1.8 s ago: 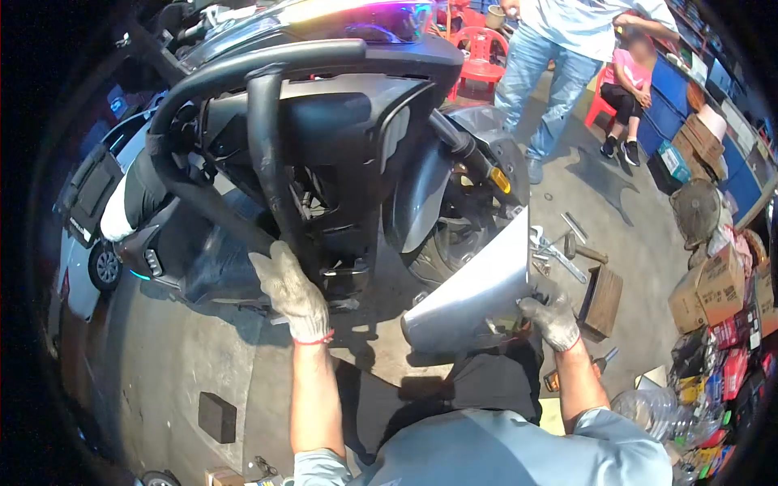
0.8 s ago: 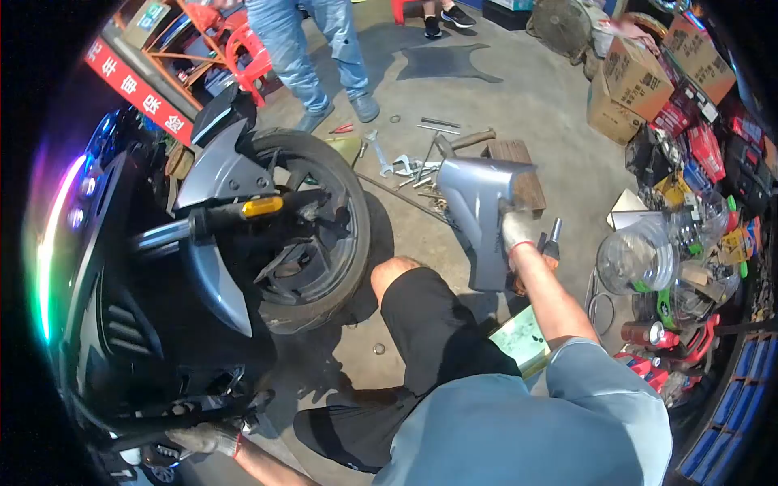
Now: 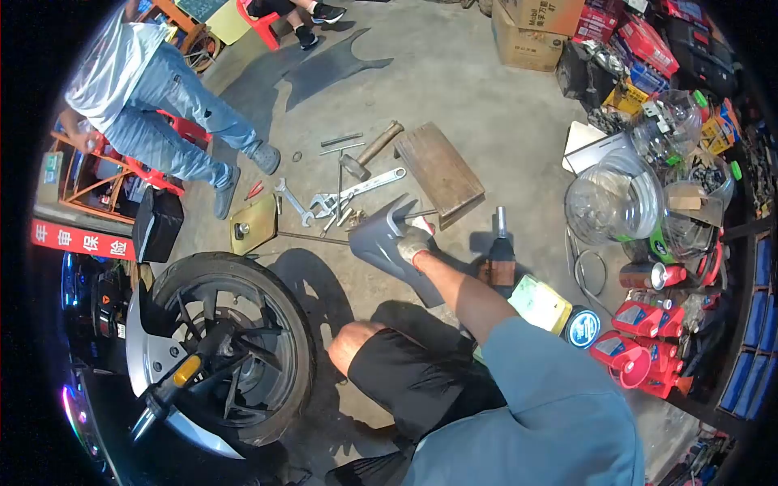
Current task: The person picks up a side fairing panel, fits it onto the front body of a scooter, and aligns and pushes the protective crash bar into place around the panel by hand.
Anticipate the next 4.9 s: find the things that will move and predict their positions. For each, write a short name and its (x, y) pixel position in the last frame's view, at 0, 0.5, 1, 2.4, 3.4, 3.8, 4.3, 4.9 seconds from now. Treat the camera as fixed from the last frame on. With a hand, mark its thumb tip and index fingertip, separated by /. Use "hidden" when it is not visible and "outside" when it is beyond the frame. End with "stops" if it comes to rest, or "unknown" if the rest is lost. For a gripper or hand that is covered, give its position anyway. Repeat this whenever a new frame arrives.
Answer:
large silver fairing panel with lettering: hidden hidden hidden (604, 151) hidden hidden (419, 94) (184, 413)
left hand: (210, 456)/(202, 445) outside outside (182, 342)/(189, 331) outside outside outside outside
right hand: (395, 237)/(401, 233) (414, 232)/(416, 227) (449, 160)/(445, 157) (571, 155)/(572, 161) (499, 135)/(493, 138) (561, 135)/(557, 137) (412, 240)/(410, 224) (301, 457)/(295, 461)

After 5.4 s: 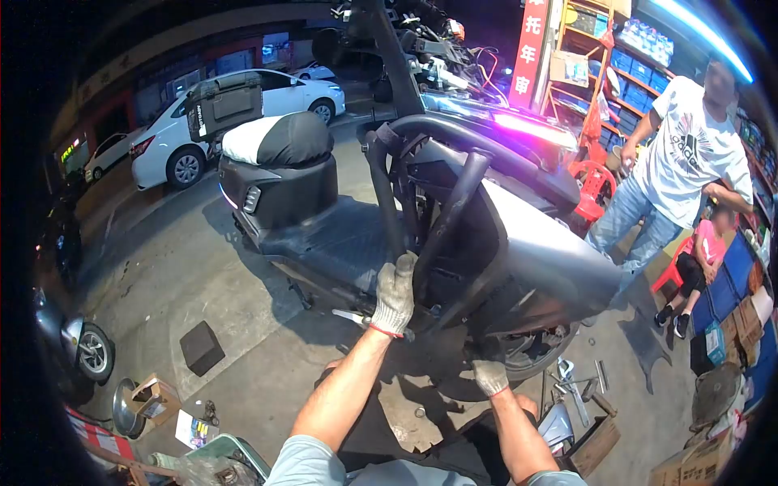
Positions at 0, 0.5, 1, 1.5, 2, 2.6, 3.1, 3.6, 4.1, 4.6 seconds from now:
large silver fairing panel with lettering: (535, 267) (521, 257) (520, 256) (512, 250) (506, 242) (510, 238) (507, 241) (495, 243) (494, 243) (503, 244)
black tubular crash bar: (457, 204) (462, 216) (461, 204) (461, 201) (458, 209) (459, 202) (441, 212) (468, 207) (467, 200) (449, 205)
left hand: (406, 257)/(413, 268) (409, 266)/(387, 258) (465, 268)/(435, 216) (464, 266)/(441, 228) (457, 260)/(436, 227) (464, 237)/(441, 220) (364, 214)/(364, 196) (432, 286)/(396, 262) (421, 285)/(401, 267) (396, 192)/(381, 159)
right hand: (466, 360)/(464, 348) (460, 340)/(457, 330) (459, 332)/(459, 314) (455, 322)/(467, 326) (565, 255)/(568, 243) (555, 239)/(563, 232) (558, 236)/(561, 226) (558, 235)/(558, 225) (553, 241)/(558, 236) (554, 240)/(557, 234)

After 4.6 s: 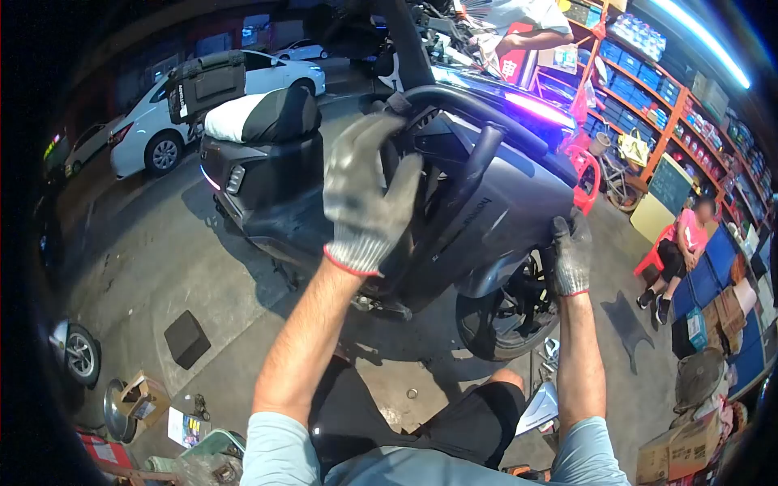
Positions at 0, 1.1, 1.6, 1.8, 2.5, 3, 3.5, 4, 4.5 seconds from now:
black tubular crash bar: (468, 174) (466, 172) (469, 179) (468, 172) (460, 176) (471, 177) (465, 186) (444, 188) (474, 181)
left hand: (413, 159)/(400, 125) (499, 109)/(513, 99) (501, 96)/(497, 91) (501, 95)/(494, 90) (422, 83)/(425, 64) (411, 183)/(376, 160) (418, 189)/(405, 200) (407, 195)/(387, 193) (430, 199)/(409, 175)
right hand: (556, 216)/(557, 210) (556, 216)/(561, 211) (558, 213)/(557, 205) (561, 215)/(557, 206) (562, 215)/(555, 208) (564, 221)/(559, 210) (555, 233)/(562, 223) (513, 256)/(519, 252) (501, 266)/(510, 265)

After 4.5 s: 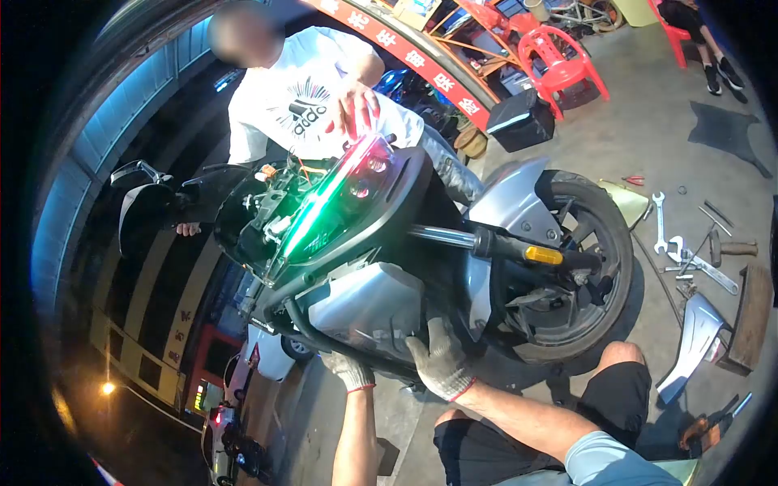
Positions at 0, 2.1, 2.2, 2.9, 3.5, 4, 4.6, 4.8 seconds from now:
large silver fairing panel with lettering: (371, 310) (401, 291) (392, 296) (385, 305) (390, 301) (385, 293) (411, 292) (441, 300)
black tubular crash bar: (310, 334) (321, 322) (321, 323) (355, 302) (361, 284) (367, 284) (364, 295) (359, 300)
left hand: (348, 327)/(328, 325) (332, 337)/(341, 343) (332, 339)/(340, 346) (383, 372)/(385, 369) (406, 374)/(398, 369) (416, 370)/(408, 373) stops
right hand: (410, 341)/(427, 328) (424, 310)/(429, 295) (421, 312)/(417, 298) (401, 318)/(401, 298) (403, 314)/(404, 289) (402, 291)/(396, 277) (432, 292)/(431, 273) (472, 307)/(470, 283)

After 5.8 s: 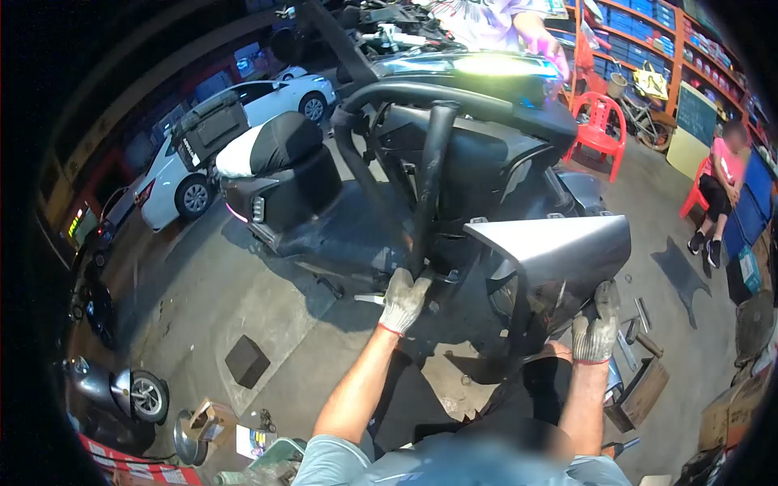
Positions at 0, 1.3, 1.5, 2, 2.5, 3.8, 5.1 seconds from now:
large silver fairing panel with lettering: (553, 267) (560, 278) (557, 276) (566, 266) (567, 258) (573, 253) (682, 321)
black tubular crash bar: (430, 170) (423, 171) (424, 171) (440, 168) (434, 167) (443, 169) (364, 156)
left hand: (429, 275)/(419, 282) (429, 270)/(423, 271) (430, 271)/(418, 283) (427, 279)/(413, 284) (427, 279)/(413, 285) (429, 277)/(414, 283) (424, 263)/(421, 262)
right hand: (591, 300)/(599, 277) (596, 296)/(598, 283) (599, 297)/(600, 285) (608, 285)/(599, 270) (603, 281)/(595, 265) (603, 280)/(592, 262) (693, 346)/(695, 333)

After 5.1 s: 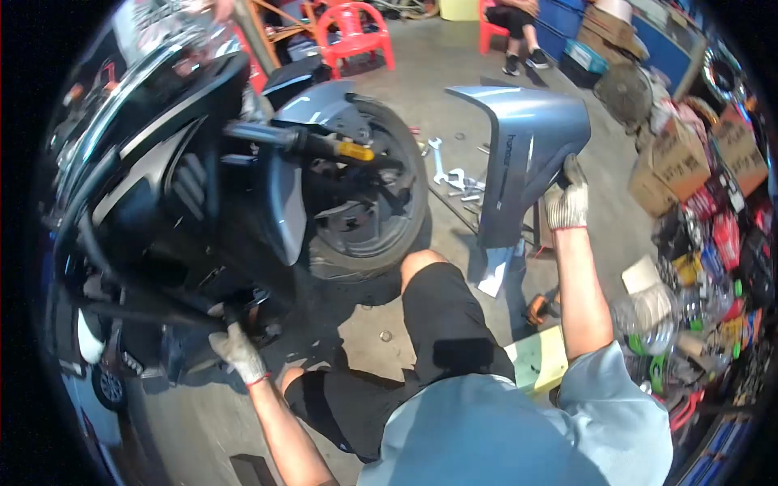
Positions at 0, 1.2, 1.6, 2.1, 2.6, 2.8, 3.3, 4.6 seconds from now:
small silver fairing panel: hidden (497, 251) (495, 251) (501, 247) (509, 173) (458, 123) (258, 183) (231, 186)
large silver fairing panel with lettering: (529, 146) (456, 232) (456, 232) (456, 232) (456, 232) (456, 232) hidden hidden
black tubular crash bar: (115, 273) (121, 314) (124, 324) (136, 318) (139, 292) (156, 250) (174, 217) (139, 243)
left hand: (228, 307)/(230, 305) (218, 309)/(214, 311) (213, 316)/(211, 316) (220, 306)/(215, 308) (228, 320)/(224, 324) (224, 306)/(230, 317) (233, 315)/(227, 320) (197, 317)/(142, 330)
right hand: (567, 157)/(559, 144) (484, 241)/(487, 241) (507, 237)/(510, 240) (516, 238)/(517, 238) (534, 183)/(526, 171) (486, 176)/(492, 143) (263, 212)/(263, 182) (226, 215)/(231, 191)

